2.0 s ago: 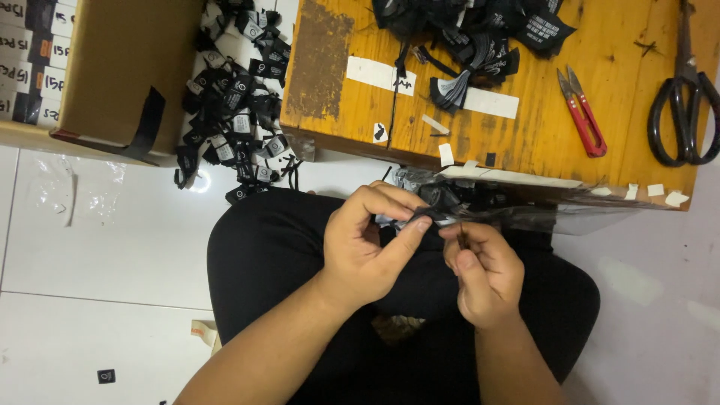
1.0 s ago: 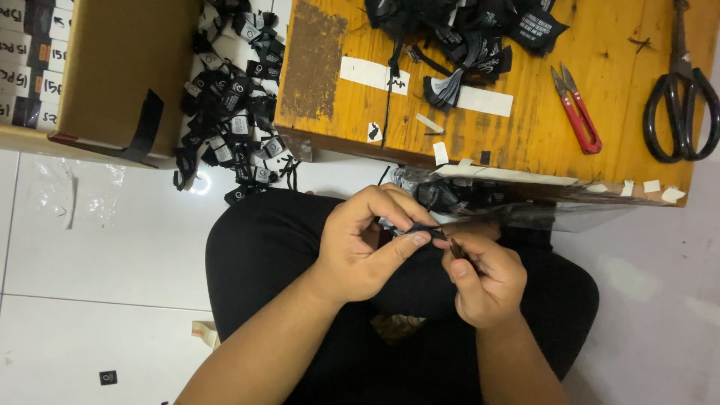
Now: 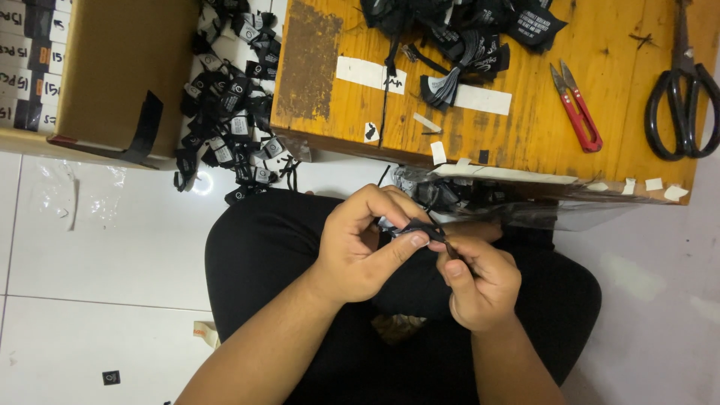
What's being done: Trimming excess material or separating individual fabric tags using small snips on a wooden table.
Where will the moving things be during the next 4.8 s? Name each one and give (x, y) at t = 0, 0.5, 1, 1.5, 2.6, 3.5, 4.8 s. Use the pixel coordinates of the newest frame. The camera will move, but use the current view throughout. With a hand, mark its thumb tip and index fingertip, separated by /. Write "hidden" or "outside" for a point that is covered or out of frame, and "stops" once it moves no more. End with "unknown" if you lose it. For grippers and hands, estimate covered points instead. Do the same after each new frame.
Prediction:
bundle of black and white fabric tags: (407, 228) (408, 226) (408, 229) (413, 238) stops
small black thread snips: (453, 252) (461, 255) (468, 247) (459, 243) (457, 246) stops
left hand: (434, 240)/(412, 236) (430, 238)/(421, 220) (429, 229)/(431, 232) (436, 237)/(437, 239) (435, 237)/(440, 243) (435, 239)/(437, 247) (433, 236)/(432, 247)
right hand: (449, 256)/(432, 243) (458, 256)/(436, 245) (471, 249)/(446, 239) (467, 244)/(454, 229) (457, 246)/(442, 235) (456, 248)/(443, 240) (460, 250)/(446, 244)

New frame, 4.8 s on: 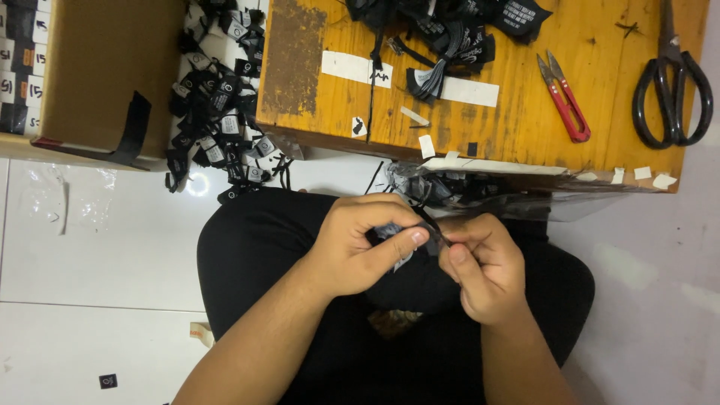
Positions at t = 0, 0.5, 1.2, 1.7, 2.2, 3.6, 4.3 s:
bundle of black and white fabric tags: (403, 235) (400, 231) (408, 227) (407, 228) (397, 222) (417, 227) (414, 227)
small black thread snips: (451, 245) (462, 240) (469, 236) (489, 232) (482, 237) (481, 227) (485, 216)
left hand: (424, 231)/(423, 243) (411, 214)/(415, 219) (401, 201)/(415, 206) (403, 203)/(416, 211) (387, 194)/(404, 194) (432, 229)/(433, 213) (424, 228)/(428, 223)
right hand: (453, 245)/(439, 239) (460, 250)/(447, 226) (428, 235)/(439, 219) (449, 224)/(446, 217) (447, 235)/(440, 242) (448, 233)/(445, 231) (473, 225)/(465, 203)

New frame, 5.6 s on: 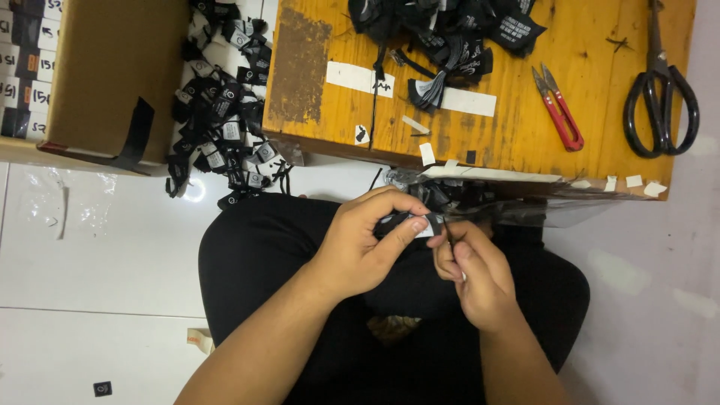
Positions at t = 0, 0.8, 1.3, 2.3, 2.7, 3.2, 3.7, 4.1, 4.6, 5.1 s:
small black thread snips: (453, 244) (444, 238) (441, 236) (446, 238) (445, 240) (458, 243) (446, 233) stops
left hand: (422, 219)/(427, 216) (425, 221)/(428, 218) (424, 220)/(427, 217) (415, 212)/(418, 209) (412, 209)/(421, 199) (413, 212)/(421, 193) (420, 215)/(426, 196) stops

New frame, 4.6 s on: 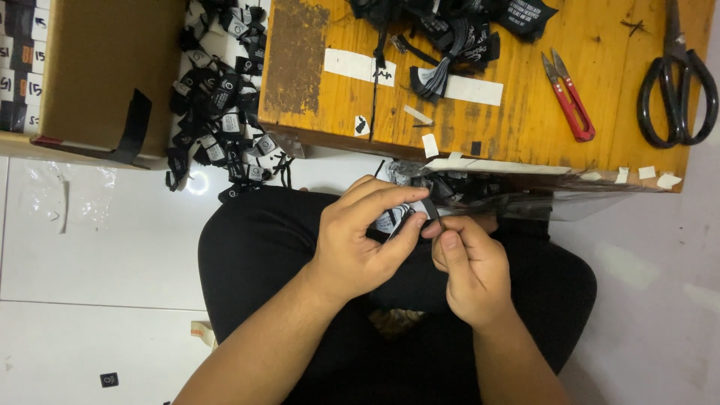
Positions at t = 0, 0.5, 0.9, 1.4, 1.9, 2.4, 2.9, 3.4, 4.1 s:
small black thread snips: (442, 227) (443, 228) (447, 227) (442, 230) (443, 228) (446, 227) (443, 228) (444, 228) (459, 225)
left hand: (422, 212)/(426, 192) (424, 213)/(427, 194) (421, 213)/(425, 194) (424, 213)/(427, 194) (423, 213)/(426, 194) (423, 216)/(428, 197) (424, 221)/(430, 202) (427, 222)/(432, 203) (405, 222)/(413, 230)
right hand: (448, 231)/(418, 237) (449, 231)/(420, 237) (454, 231)/(423, 239) (447, 234)/(418, 237) (448, 232)/(419, 238) (450, 229)/(419, 231) (447, 226)/(416, 229) (449, 226)/(419, 231) (445, 234)/(430, 227)

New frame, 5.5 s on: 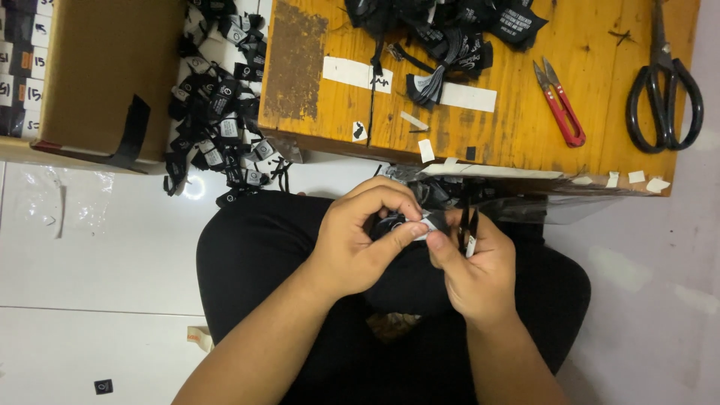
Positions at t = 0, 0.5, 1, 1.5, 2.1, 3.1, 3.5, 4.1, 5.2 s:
small black thread snips: (468, 231) (470, 225) (477, 223) (472, 222) (471, 220) (457, 210) (468, 231) (466, 232) (433, 240)
left hand: (423, 225)/(418, 219) (417, 212)/(414, 212) (428, 239)/(392, 250) (426, 222)/(416, 214) (416, 209)/(416, 206) (412, 214)/(412, 219) (423, 219)/(423, 219) (418, 227)/(414, 225) (413, 229)/(415, 212)
right hand: (429, 233)/(433, 225) (433, 229)/(432, 216) (443, 227)/(435, 221) (438, 227)/(433, 218) (442, 225)/(431, 219) (437, 220)/(428, 212) (433, 236)/(429, 223) (430, 234)/(429, 224) (444, 241)/(414, 243)

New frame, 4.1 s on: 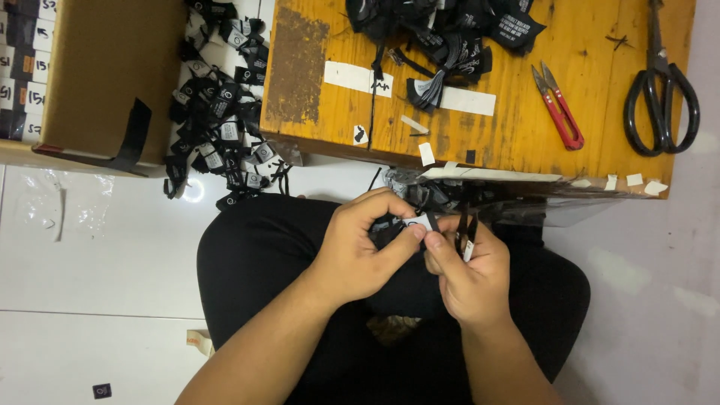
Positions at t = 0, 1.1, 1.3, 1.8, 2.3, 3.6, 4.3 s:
small black thread snips: (466, 234) (434, 242) stops
left hand: (419, 230)/(415, 227) (413, 232)/(415, 214) (414, 228)/(413, 211) stops
right hand: (430, 237)/(429, 226) (444, 243)/(415, 246) (441, 242)/(413, 247) (444, 231)/(414, 261) (441, 230)/(409, 254) (445, 231)/(407, 247) (444, 231)/(405, 236)

